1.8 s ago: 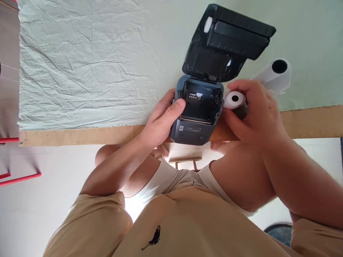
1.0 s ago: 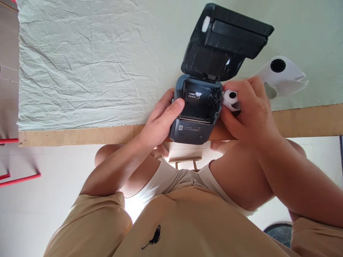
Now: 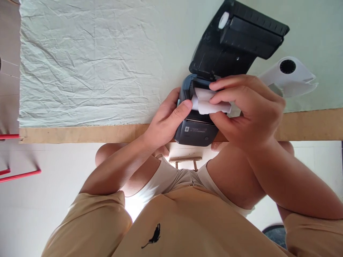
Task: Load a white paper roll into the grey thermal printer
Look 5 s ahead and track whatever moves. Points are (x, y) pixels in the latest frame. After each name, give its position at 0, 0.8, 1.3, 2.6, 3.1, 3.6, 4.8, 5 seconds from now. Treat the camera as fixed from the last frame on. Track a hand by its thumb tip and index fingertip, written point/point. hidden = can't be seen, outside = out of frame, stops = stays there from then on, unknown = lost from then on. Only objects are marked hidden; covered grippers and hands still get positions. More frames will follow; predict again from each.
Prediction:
thick white paper roll with small core: (210, 102) (203, 113) (203, 113) (203, 113) (203, 113) (203, 113) (269, 85) (281, 81)
left hand: (184, 91)/(194, 101) (202, 132)/(185, 72) (194, 133)/(187, 74) (161, 73)/(186, 102) unknown
right hand: (214, 101)/(205, 107) (249, 90)/(251, 39) (218, 111)/(212, 79) (208, 116)/(208, 74) (201, 125)/(215, 75) (246, 104)/(258, 86) unknown

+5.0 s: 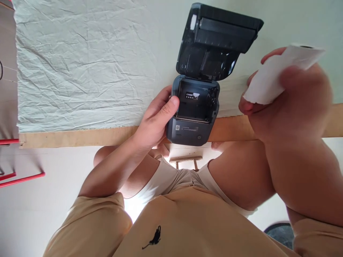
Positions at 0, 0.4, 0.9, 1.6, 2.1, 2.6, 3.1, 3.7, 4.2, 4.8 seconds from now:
thick white paper roll with small core: (274, 77) (242, 86) (232, 86) stops
thin white paper roll with wide black core: (267, 72) (267, 72) (267, 72) (256, 78) (276, 71) (222, 97) (205, 98) (201, 99) (195, 108) (196, 111)
left hand: (170, 79)/(188, 95) (169, 78)/(186, 95) (175, 79)/(187, 98) (169, 91)/(191, 95) (181, 93)/(191, 98) (165, 88)/(190, 95) (177, 101)/(189, 96) (170, 101)/(190, 97) (177, 102)/(189, 98) (187, 137)/(180, 75)
right hand: (248, 81)/(243, 67) (222, 97)/(227, 84) (251, 77)/(283, 37) (236, 92)/(242, 63) (266, 73)/(275, 41) (219, 118)/(220, 84) (203, 106)/(202, 110) (201, 102)/(201, 111) (197, 109)/(197, 120) (185, 128)/(184, 112)

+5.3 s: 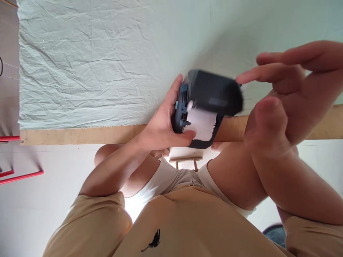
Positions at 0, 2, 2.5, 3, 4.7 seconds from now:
thin white paper roll with wide black core: (203, 120) (203, 120) (203, 120) (200, 108) (263, 76)
right hand: (258, 103)/(250, 55) (208, 117)/(224, 95) (219, 99)/(216, 94) (217, 99)/(213, 112) (249, 91)/(257, 61)

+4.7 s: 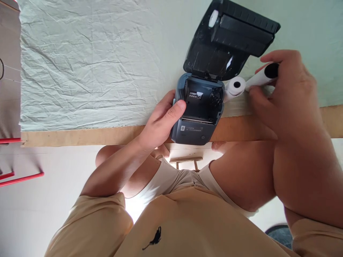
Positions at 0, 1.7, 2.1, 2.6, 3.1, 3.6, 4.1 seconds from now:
thick white paper roll with small core: (234, 88) (246, 104) (209, 103) (205, 106) (200, 109) (200, 113) (200, 113)
thin white paper roll with wide black core: (263, 76) (270, 74) stops
right hand: (249, 92)/(256, 62) (216, 112)/(218, 94) (204, 102)/(197, 96) (205, 107)/(201, 116) (207, 117)/(200, 117) (232, 110)/(257, 29) (202, 115)/(205, 80)

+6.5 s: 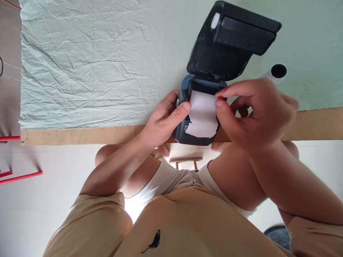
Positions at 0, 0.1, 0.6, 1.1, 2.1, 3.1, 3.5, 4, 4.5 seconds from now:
thick white paper roll with small core: (204, 107) (204, 109) (213, 114) (262, 90) (236, 98) stops
thin white paper roll with wide black core: (274, 74) (274, 74) (274, 74) (274, 74) (274, 74) (264, 83) (261, 82) (275, 76) (251, 86)
left hand: (195, 100)/(193, 102) (193, 101)/(193, 102) (189, 106)/(199, 95) (183, 97)/(192, 89) (182, 93)/(192, 88) (180, 94)/(189, 88) (180, 97)/(190, 87) (180, 95)/(190, 87) (182, 96)/(190, 91)
right hand: (217, 98)/(212, 100) (216, 99)/(207, 101) (209, 118)/(203, 99) (227, 91)/(237, 93) (267, 81)/(290, 50) (245, 97)/(253, 67) (248, 99)/(250, 63) (248, 94)/(264, 54) unknown

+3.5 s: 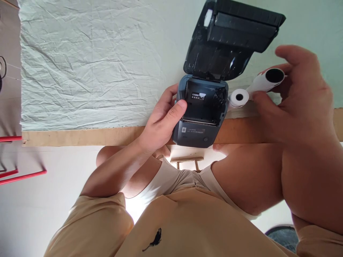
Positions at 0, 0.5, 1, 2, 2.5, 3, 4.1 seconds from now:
thin white paper roll with wide black core: (265, 81) (281, 75) (255, 85) (205, 105) (201, 111) (201, 113) (203, 132)
left hand: (180, 97)/(190, 86) (179, 96)/(190, 87) (181, 97)/(190, 90) (182, 108)/(193, 95) (182, 105)/(192, 97) (193, 128)/(194, 90) (194, 140)/(183, 75)
right hand: (251, 99)/(254, 61) (251, 93)/(269, 51) unknown

